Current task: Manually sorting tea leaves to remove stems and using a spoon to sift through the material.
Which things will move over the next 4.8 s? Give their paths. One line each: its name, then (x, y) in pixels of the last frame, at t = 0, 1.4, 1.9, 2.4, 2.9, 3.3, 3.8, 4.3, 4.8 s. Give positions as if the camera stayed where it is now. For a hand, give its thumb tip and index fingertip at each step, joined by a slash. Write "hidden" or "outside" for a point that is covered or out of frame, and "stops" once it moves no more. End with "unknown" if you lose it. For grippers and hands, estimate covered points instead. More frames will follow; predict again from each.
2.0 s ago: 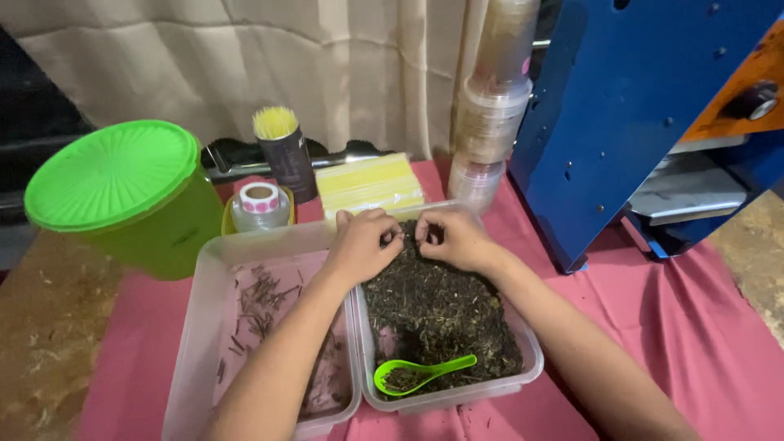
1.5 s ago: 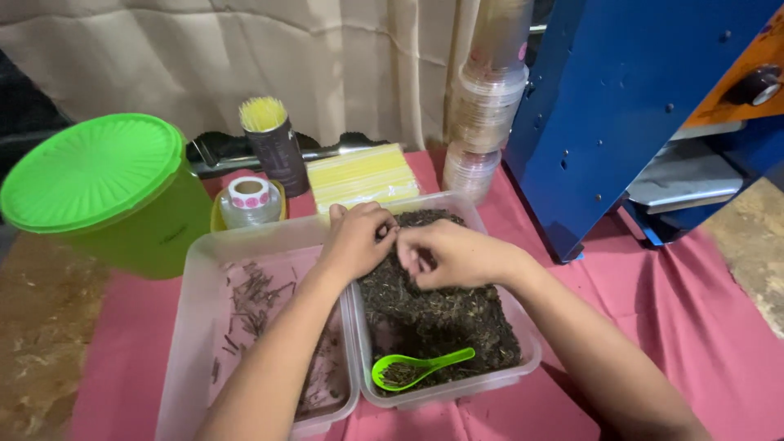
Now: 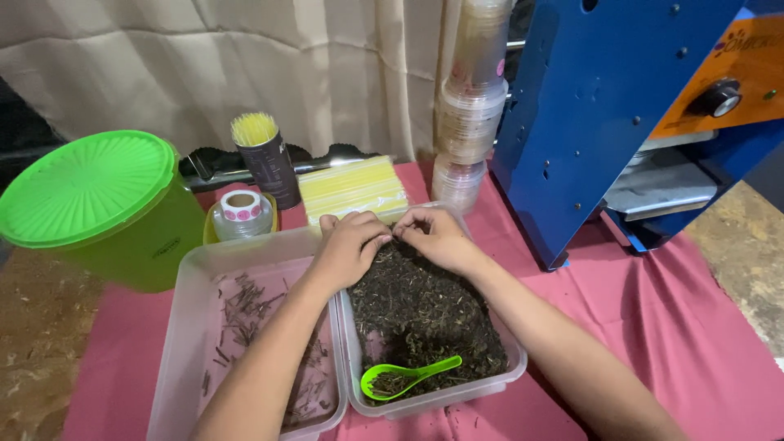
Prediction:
right hand: (402, 230)/(395, 228) (405, 235)/(398, 227) (405, 231)/(400, 224) stops

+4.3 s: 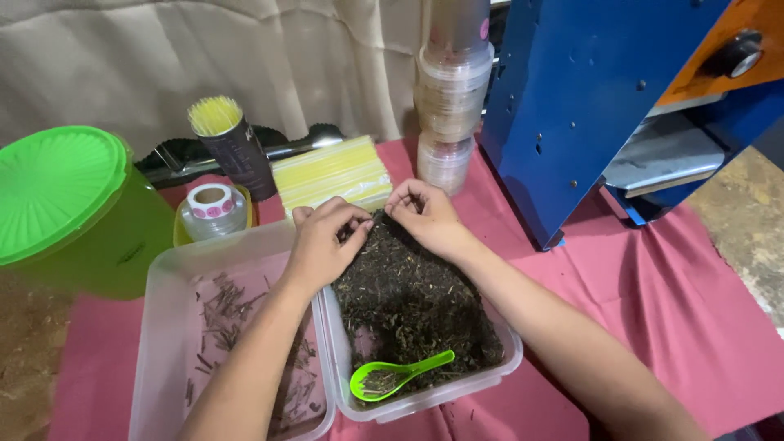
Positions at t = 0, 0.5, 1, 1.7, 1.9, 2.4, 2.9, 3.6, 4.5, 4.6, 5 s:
right hand: (387, 208)/(386, 203) (387, 211)/(386, 206) (388, 212)/(387, 208) (389, 211)/(385, 207) (389, 209)/(386, 205) (387, 212)/(384, 209) (388, 210)/(385, 210) (390, 211)/(383, 205) (382, 220)/(374, 213) stops

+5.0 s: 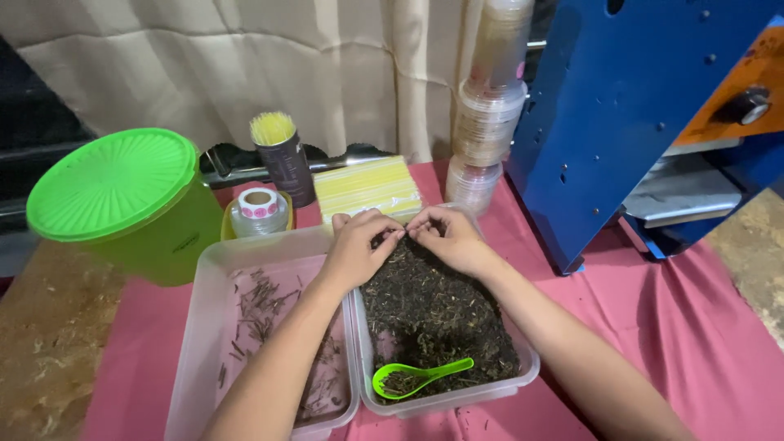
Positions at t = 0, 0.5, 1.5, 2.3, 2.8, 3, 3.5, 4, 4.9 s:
left hand: (400, 237)/(403, 234) (400, 237)/(405, 232) (400, 239)/(403, 234) (400, 238)/(402, 235) (403, 239)/(401, 239) (403, 237)/(399, 240) (399, 234)/(392, 247) (402, 235)/(391, 245) (393, 231)/(389, 235)

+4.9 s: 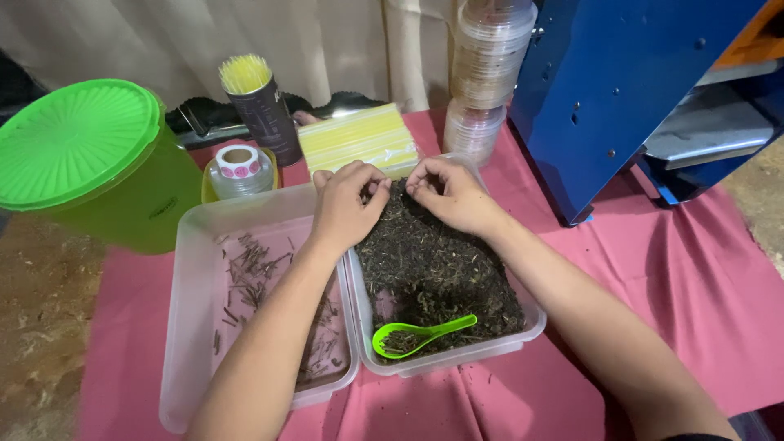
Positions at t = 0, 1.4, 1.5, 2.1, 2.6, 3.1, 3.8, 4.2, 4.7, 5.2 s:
left hand: (388, 185)/(384, 190) (388, 182)/(383, 193) (389, 180)/(382, 193) (385, 178)/(380, 196) (380, 168)/(384, 194) stops
right hand: (412, 191)/(408, 185) (421, 219)/(417, 208) (422, 219)/(418, 209) (414, 212)/(424, 208) (413, 209)/(416, 199) (406, 259)/(393, 231) (418, 232)/(412, 220) (423, 218)/(419, 201) (411, 255)/(392, 243) (418, 231)/(410, 219)

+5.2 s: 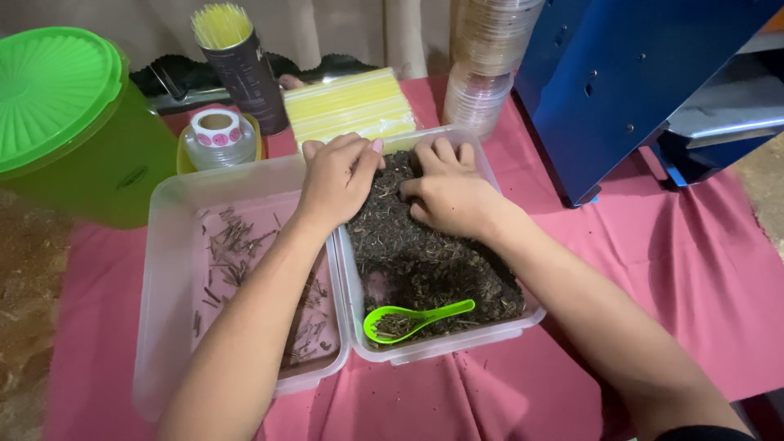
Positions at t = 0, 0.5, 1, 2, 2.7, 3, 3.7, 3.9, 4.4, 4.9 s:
left hand: (381, 144)/(380, 169) (377, 142)/(380, 169) (379, 142)/(379, 168) (376, 143)/(378, 168) (378, 146)/(373, 171) (379, 143)/(375, 165) (369, 145)/(377, 146) (370, 144)/(377, 148) (373, 148)/(375, 152) (387, 167)/(388, 156)
right hand: (416, 210)/(407, 197) (410, 202)/(407, 186) (414, 217)/(405, 208) (409, 204)/(403, 196) (419, 211)/(397, 206) (418, 198)/(395, 197) (408, 178)/(384, 160) (410, 178)/(390, 166) (410, 170)/(400, 167) (409, 169)/(408, 132)

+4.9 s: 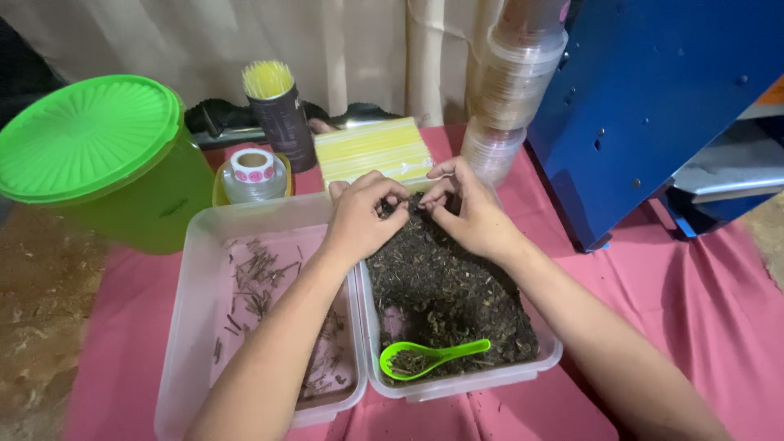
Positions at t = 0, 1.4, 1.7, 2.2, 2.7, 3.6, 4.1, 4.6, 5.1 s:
pile of dark dried tea leaves: (446, 287) (447, 285) (445, 286) (443, 287) (443, 287) (442, 285) (446, 287) (450, 288) (445, 269)
left hand: (407, 209)/(409, 198) (399, 204)/(394, 202) (394, 200)/(389, 199) (386, 177)/(383, 199) (386, 179)/(379, 200) (390, 186)/(383, 203) (404, 189)/(392, 207) (399, 191)/(391, 209) (397, 191)/(390, 211)
right hand: (427, 210)/(427, 177) (426, 230)/(420, 230) (424, 243)/(417, 237) (412, 239)/(409, 230) (409, 237)/(404, 227) (416, 223)/(411, 212) (415, 223)/(423, 216) (419, 254)/(416, 256) (421, 332)/(416, 340)

